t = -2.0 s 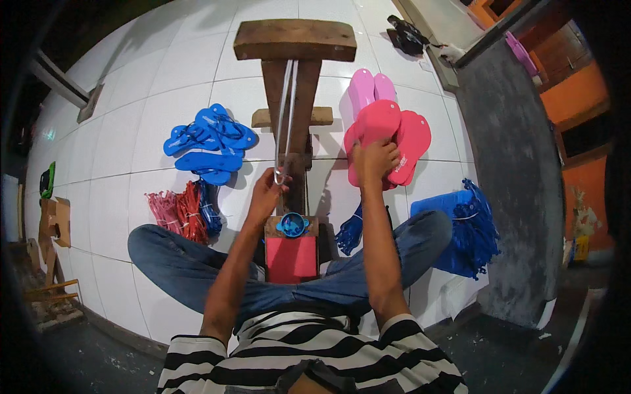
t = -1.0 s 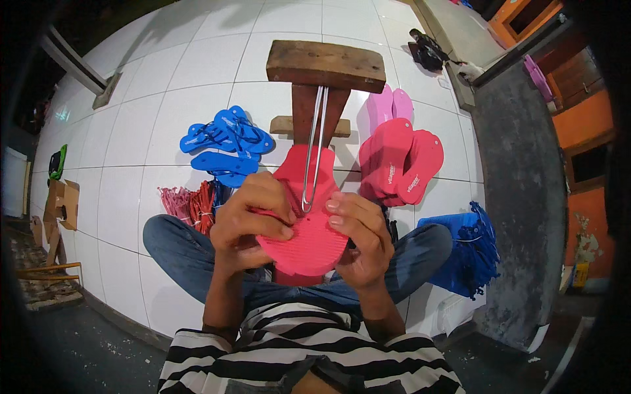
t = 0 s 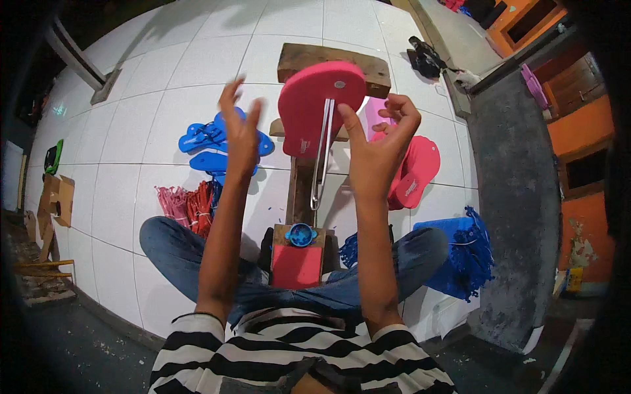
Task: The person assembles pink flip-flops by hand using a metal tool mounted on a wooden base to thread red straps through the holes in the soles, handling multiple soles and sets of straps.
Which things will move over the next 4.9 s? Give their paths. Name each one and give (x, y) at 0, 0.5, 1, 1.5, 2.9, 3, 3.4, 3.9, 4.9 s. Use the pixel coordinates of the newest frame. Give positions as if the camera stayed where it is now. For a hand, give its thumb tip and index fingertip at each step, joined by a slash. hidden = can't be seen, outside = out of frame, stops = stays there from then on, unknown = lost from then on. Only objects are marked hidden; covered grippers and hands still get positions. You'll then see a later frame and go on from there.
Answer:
pink flip-flop sole: (315, 106) (316, 104) (288, 104) stops
pink flip-flop sole: (419, 170) (419, 170) (422, 162) (409, 170) (328, 187) (328, 182) (317, 171) (327, 109) (329, 107)
blue flip-flop: (213, 163) (220, 147) (205, 149) stops
left hand: (270, 100)/(239, 77) (235, 156)/(227, 149) (289, 205)/(294, 197) (327, 223)/(325, 203) (316, 194)/(292, 159) (318, 187)/(287, 155) (321, 159)/(281, 137) (296, 120)/(271, 98) (211, 210)/(196, 208)
right hand: (344, 107)/(391, 94) (336, 111)/(361, 103) (406, 151)/(432, 158) (381, 193)/(432, 188) (336, 205)/(361, 170) (339, 199)/(366, 164) (335, 174)/(378, 144) (329, 133)/(365, 116) (294, 215)/(294, 209)

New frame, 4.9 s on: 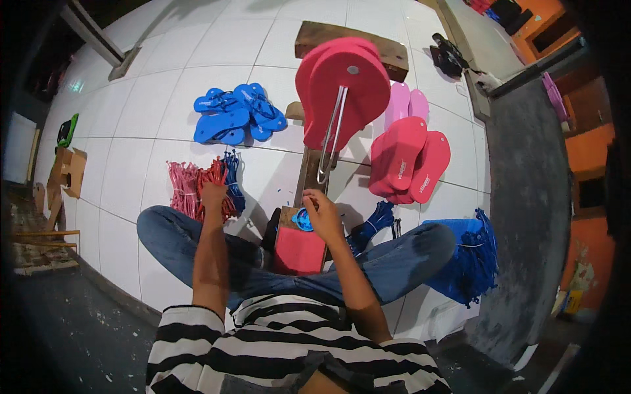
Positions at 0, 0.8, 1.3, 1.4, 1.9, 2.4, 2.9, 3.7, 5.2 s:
bundle of red straps: (216, 187) (283, 185) (291, 190) (291, 192) (281, 184) (290, 199) (277, 183) (291, 189) (301, 193)
left hand: (224, 185)/(209, 183) (268, 165)/(290, 167) (296, 189)/(297, 179) (298, 192)/(297, 179) (282, 161)/(293, 162) (307, 182)/(310, 183) (267, 163)/(280, 157) (303, 178)/(303, 170) (304, 166)/(311, 163)
right hand: (306, 198)/(307, 192) (296, 200)/(297, 183) (304, 207)/(305, 198) (304, 208)/(309, 203) (305, 210)/(308, 194) (298, 218)/(301, 210) (295, 219)/(301, 198) (323, 199)/(315, 207) (311, 206)/(312, 193)

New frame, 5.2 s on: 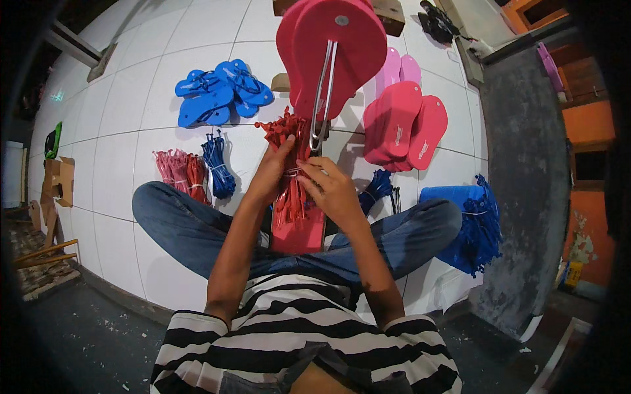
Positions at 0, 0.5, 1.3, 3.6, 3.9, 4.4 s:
bundle of red straps: (290, 167) (292, 169) (276, 172) (260, 152) stops
red flip-flop strap: hidden hidden hidden (283, 178) (303, 188) (316, 182)
red flip-flop strap: hidden hidden hidden (279, 188) (300, 195) (295, 191)
left hand: (291, 138)/(298, 134) (290, 129)/(300, 128) (282, 152)/(285, 149) (285, 166)/(281, 159) (295, 163)/(296, 162) (295, 169)/(295, 171)
right hand: (303, 180)/(302, 166) (317, 181)/(315, 181) (301, 164)/(298, 164) (285, 174)/(285, 150) (311, 176)/(310, 173) (330, 185)/(326, 179)

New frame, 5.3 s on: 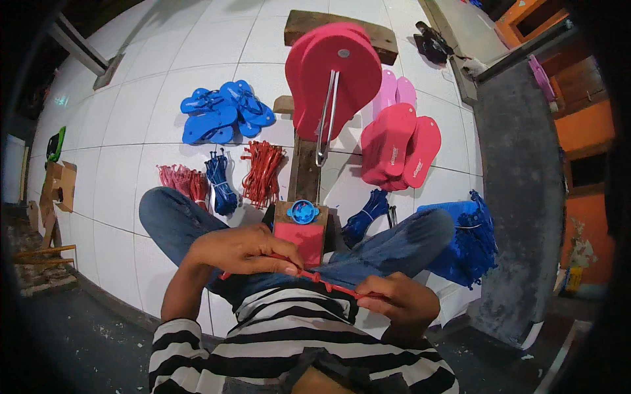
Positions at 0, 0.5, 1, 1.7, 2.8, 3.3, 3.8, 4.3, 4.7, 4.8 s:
red flip-flop strap: (330, 286) (351, 218) (330, 196) (287, 188) (281, 183) (285, 189) (308, 242) (307, 248) stops
red flip-flop strap: (286, 267) (312, 219) (307, 256) (307, 256) (307, 256) (307, 256) (307, 256) (319, 255) (310, 248) (306, 228)
left hand: (292, 272)/(296, 272) (309, 221)/(313, 214) (295, 211)/(296, 203) (280, 147)/(299, 152) (278, 138)/(310, 125) (278, 135)/(298, 130) (305, 231)/(302, 228) (309, 244)/(310, 233) (316, 224)/(317, 212) (308, 208)/(310, 199)
right hand: (360, 302)/(356, 299) (368, 210)/(364, 210) (339, 202)/(330, 189) (300, 215)/(295, 213) (296, 220)/(293, 214) (298, 218)/(294, 213) (332, 241)/(337, 233) (330, 258)/(334, 253) (319, 207)/(323, 214) (318, 201)/(320, 206)

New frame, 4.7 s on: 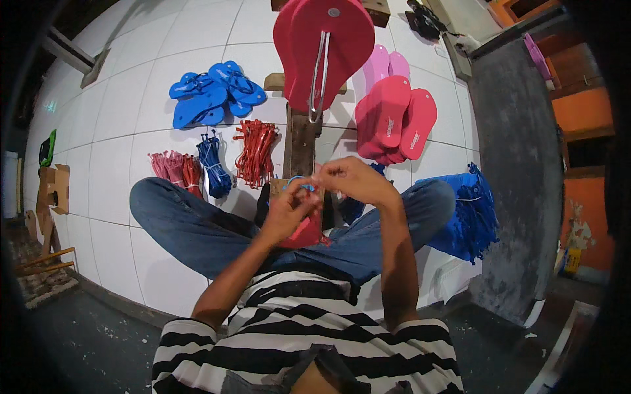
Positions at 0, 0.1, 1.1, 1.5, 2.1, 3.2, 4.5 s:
pink flip-flop sole: (328, 41) (328, 41) (328, 41) (328, 41) (328, 41) (328, 41) (329, 119)
red flip-flop strap: (303, 223) (302, 222) (290, 213) stops
red flip-flop strap: (315, 205) (309, 188) (287, 152) (281, 145) (277, 143) (326, 121) (338, 148)
left hand: (316, 197)/(316, 186) (308, 181)/(309, 171) (272, 93)/(292, 96) (258, 87)/(281, 84) (248, 84)/(271, 83) (281, 55)/(280, 45) (299, 129)/(300, 115)
right hand: (319, 179)/(323, 186) (318, 172)/(320, 178) (308, 157)/(300, 164) (332, 149)/(314, 147) (324, 168)/(307, 168) (329, 137)/(335, 115) (338, 131)/(348, 111)

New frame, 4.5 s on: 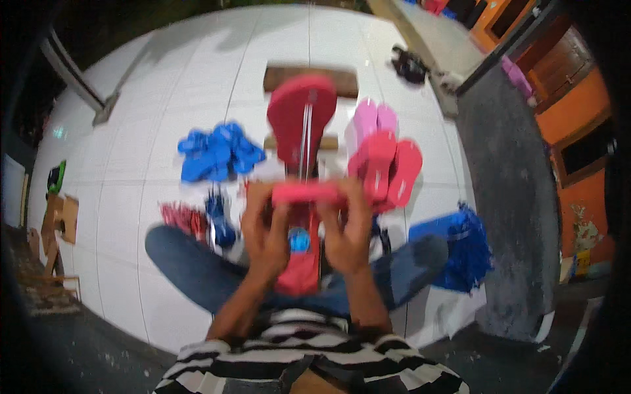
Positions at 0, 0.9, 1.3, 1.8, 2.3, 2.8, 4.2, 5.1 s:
pink flip-flop sole: (308, 192) (309, 278) (291, 226) (335, 226) (308, 225) (319, 176) (313, 123) (313, 122)
red flip-flop strap: (312, 219) (315, 325) (310, 287) (312, 281) (315, 273) (318, 264) (310, 211) (283, 213)
left hand: (283, 203)/(285, 190) (302, 276)/(294, 259) (287, 238)/(274, 220) (265, 227)/(266, 200) (282, 231)/(278, 215) (295, 176)/(282, 157) (261, 206)/(256, 200) (306, 114)/(303, 82)
right hand: (314, 203)/(322, 185) (328, 274)/(339, 252) (306, 251)/(294, 258) (326, 235)/(339, 215) (303, 228)/(315, 206) (308, 191)/(349, 144) (348, 220)/(347, 210) (300, 205)/(306, 202)

